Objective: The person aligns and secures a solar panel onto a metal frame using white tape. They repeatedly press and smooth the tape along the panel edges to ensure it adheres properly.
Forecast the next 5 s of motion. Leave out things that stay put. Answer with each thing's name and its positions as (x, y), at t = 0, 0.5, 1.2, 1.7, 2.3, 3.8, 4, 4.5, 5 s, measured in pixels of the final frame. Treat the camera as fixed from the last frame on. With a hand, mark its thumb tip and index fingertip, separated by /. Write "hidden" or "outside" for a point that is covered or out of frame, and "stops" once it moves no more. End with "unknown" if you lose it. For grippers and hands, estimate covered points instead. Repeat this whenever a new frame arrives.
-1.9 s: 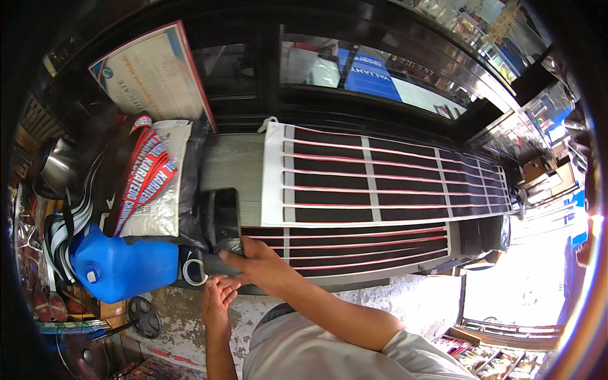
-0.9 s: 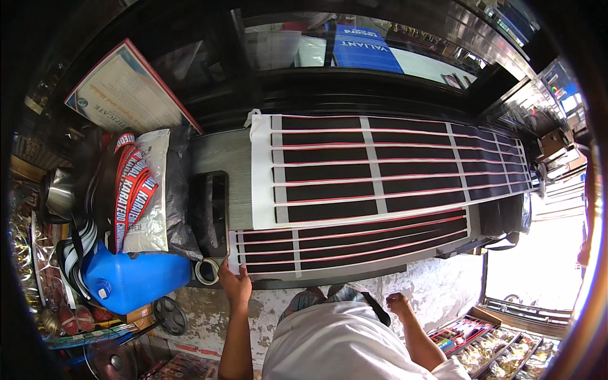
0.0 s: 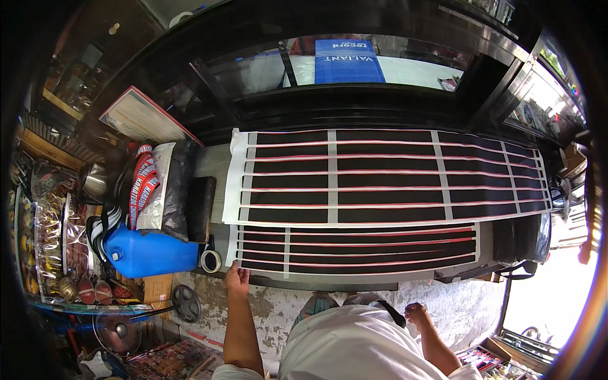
white sheet with black red-edged strips: (348, 249) (340, 249) (328, 257) (325, 252) (323, 252) (326, 255) stops
left hand: (230, 261)/(233, 260) (231, 246)/(232, 245) (240, 248)/(236, 241) (235, 243)/(238, 239) (234, 243)/(235, 236) (282, 271)/(283, 273) stops
right hand: (402, 308)/(402, 307) (370, 295)/(372, 294) (300, 216)/(299, 203) (301, 217)/(301, 204) (299, 223)/(301, 212) (309, 277)/(306, 282) stops

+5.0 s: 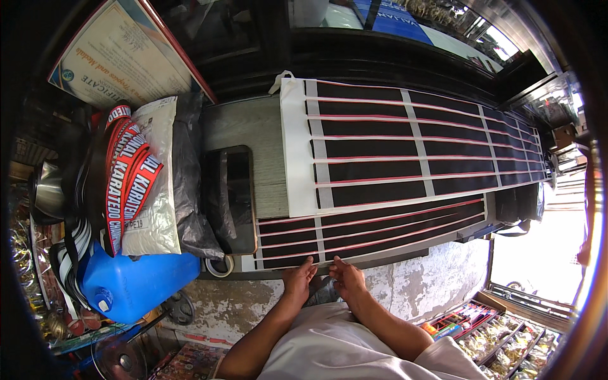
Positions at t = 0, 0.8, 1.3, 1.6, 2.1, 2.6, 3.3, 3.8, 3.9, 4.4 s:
left hand: (310, 258)/(307, 259) (313, 260)/(311, 261) (309, 275)/(306, 273) (316, 267)/(314, 256) (316, 265)/(316, 255) (314, 262)/(317, 256) (313, 264)/(315, 254) (311, 265)/(316, 255) (314, 265)/(317, 256) (323, 263)/(322, 257)
right hand: (335, 257)/(335, 263) (332, 258)/(333, 263) (331, 260)/(335, 266) (337, 264)/(337, 257) (333, 260)/(328, 253) stops

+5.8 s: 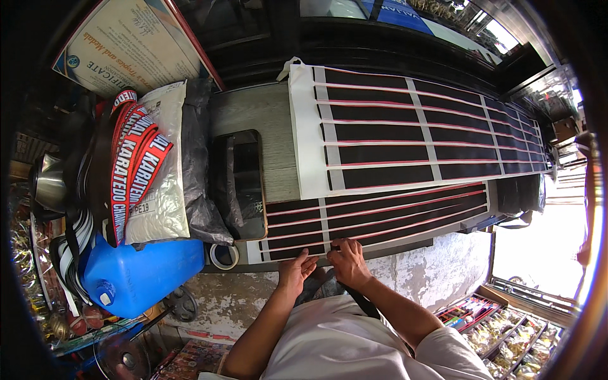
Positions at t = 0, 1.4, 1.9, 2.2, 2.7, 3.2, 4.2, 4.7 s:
white sheet with black red-edged strips: (375, 217) (375, 216) (376, 220) (380, 219) (386, 215) (380, 207) (378, 203) (376, 203)
left hand: (305, 250)/(307, 252) (314, 247)/(315, 251) (310, 264)/(311, 271) (312, 258)/(307, 241) (305, 250)/(285, 231) (305, 248)/(278, 238) (338, 255)/(321, 240) (345, 256)/(326, 239)
right hand: (334, 264)/(331, 255) (337, 251)/(336, 247) (336, 273)/(335, 266) (382, 262)/(382, 257) (465, 228)/(469, 223) (473, 210)/(480, 205) (480, 207)/(478, 202) (479, 206)/(477, 202)

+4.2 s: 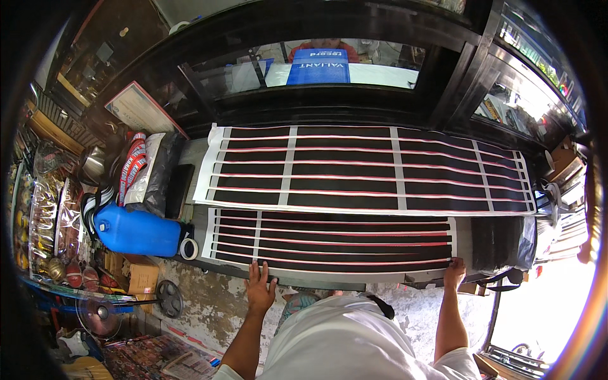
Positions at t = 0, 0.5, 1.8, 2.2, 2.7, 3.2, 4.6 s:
left hand: (275, 279)/(263, 262) (279, 281)/(266, 262) (284, 283)/(271, 268) (270, 266)/(258, 253) (275, 269)/(262, 255) (283, 272)/(270, 259) (313, 280)/(303, 262)
right hand: (455, 263)/(453, 258) (455, 262)/(453, 258) (446, 264)/(454, 257) (450, 257)/(458, 251) (448, 259)/(457, 253) (446, 256)/(454, 251) (421, 261)/(425, 252)

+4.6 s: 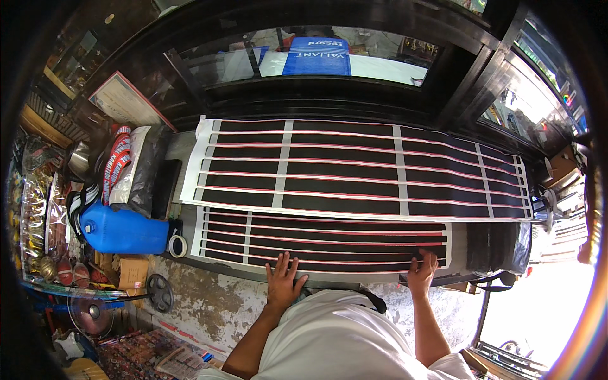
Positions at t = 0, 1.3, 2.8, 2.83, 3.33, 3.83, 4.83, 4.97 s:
left hand: (306, 278)/(295, 259) (331, 280)/(325, 260) (364, 288)/(364, 266) (364, 288)/(364, 266) (365, 284)/(364, 263) (365, 283)/(365, 263) (261, 258)/(255, 245) (264, 259)/(258, 245)
right hand: (416, 260)/(420, 251) (357, 261)/(353, 253) (433, 264)/(445, 255) (434, 264)/(446, 254) (443, 256)/(451, 248) (445, 256)/(453, 246) (444, 247)/(450, 236) (449, 245)/(455, 236)

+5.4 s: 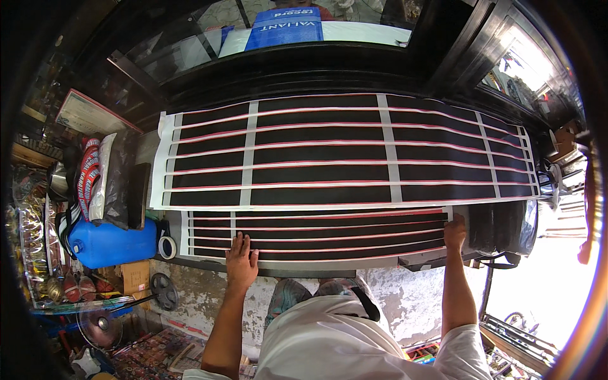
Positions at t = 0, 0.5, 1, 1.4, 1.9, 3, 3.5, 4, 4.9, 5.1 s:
left hand: (255, 251)/(246, 236) (253, 252)/(246, 239) (274, 254)/(268, 240) (280, 257)/(272, 239) (289, 259)/(281, 240) (275, 243)/(265, 225) (278, 244)/(268, 224) (277, 244)/(268, 225) stops
right hand: (450, 222)/(455, 212) (448, 222)/(455, 215) (449, 221)/(454, 215) (451, 222)/(456, 215) (451, 222)/(456, 215) (446, 211)/(452, 205) stops

